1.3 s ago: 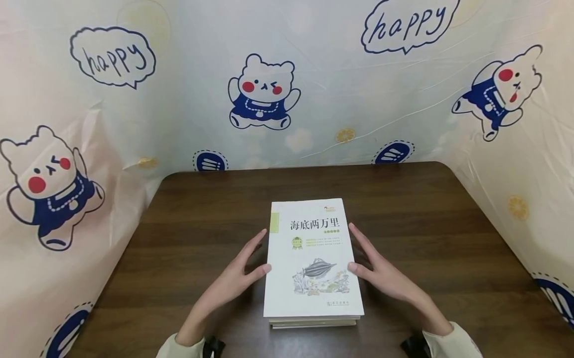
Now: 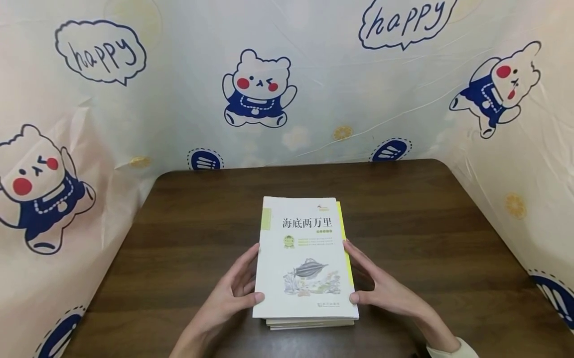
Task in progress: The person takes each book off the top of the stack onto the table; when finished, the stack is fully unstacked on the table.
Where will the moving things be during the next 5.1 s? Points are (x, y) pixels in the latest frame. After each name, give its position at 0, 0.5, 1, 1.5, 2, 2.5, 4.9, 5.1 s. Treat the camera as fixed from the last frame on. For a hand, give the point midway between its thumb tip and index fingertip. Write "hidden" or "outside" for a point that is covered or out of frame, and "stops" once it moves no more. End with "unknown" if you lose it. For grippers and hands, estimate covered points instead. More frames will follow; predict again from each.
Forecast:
white book with submarine cover: (302, 255) (290, 258) (287, 258) (274, 248) (254, 228) (211, 200) hidden (190, 199)
left hand: (252, 271) (239, 271) (240, 269) (228, 263) (210, 243) (171, 213) unknown

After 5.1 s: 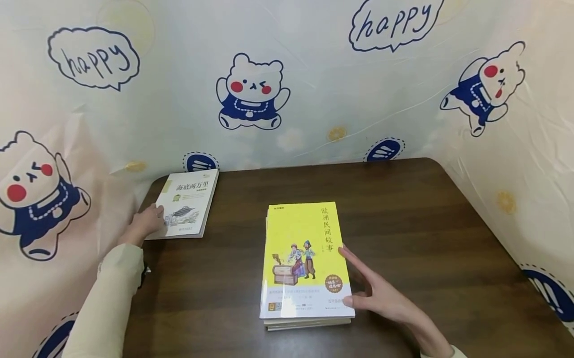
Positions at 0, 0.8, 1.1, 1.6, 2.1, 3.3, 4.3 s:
left hand: (152, 213) (161, 198) (187, 188) (219, 206) (244, 246) (266, 278) (262, 276)

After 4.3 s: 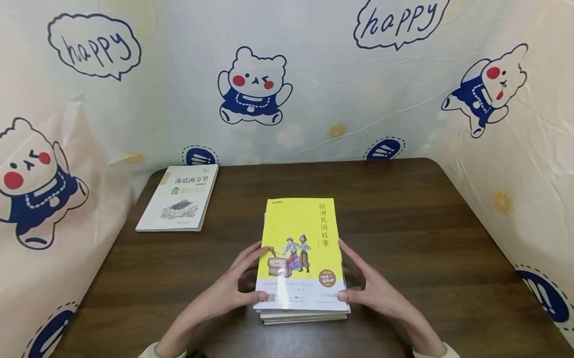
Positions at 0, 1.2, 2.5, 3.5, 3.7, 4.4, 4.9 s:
yellow folk tales book: (301, 253) (293, 248) (287, 240) (261, 202) (255, 195) (234, 179) (227, 179)
left hand: (260, 271) (249, 259) (242, 249) (217, 211) (211, 203) (193, 187) (189, 186)

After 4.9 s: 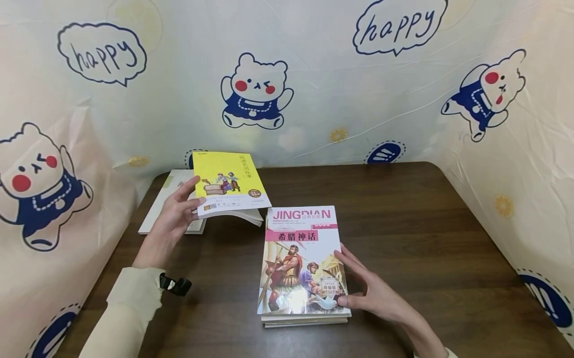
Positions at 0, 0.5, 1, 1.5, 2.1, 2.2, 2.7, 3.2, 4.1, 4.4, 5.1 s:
yellow folk tales book: (229, 182) (232, 182) (236, 185) (239, 196) (237, 195) stops
left hand: (192, 188) (196, 188) (204, 190) (209, 203) (210, 205) (210, 204) (220, 198) (227, 202) (253, 264) (257, 273) (262, 276)

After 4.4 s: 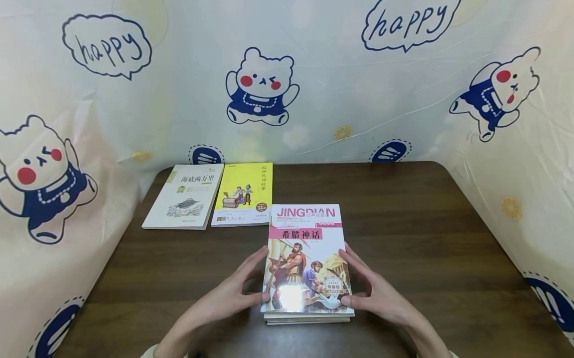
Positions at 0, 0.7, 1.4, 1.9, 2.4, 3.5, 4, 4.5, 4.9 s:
pink and white Greek myths book: (307, 257) (307, 256) (305, 248) (305, 248) (298, 237) (286, 181) (294, 171) (296, 176) (298, 178)
left hand: (261, 271) (266, 274) (259, 252) (260, 249) (257, 238) (248, 183) (260, 170) (269, 172) (272, 177)

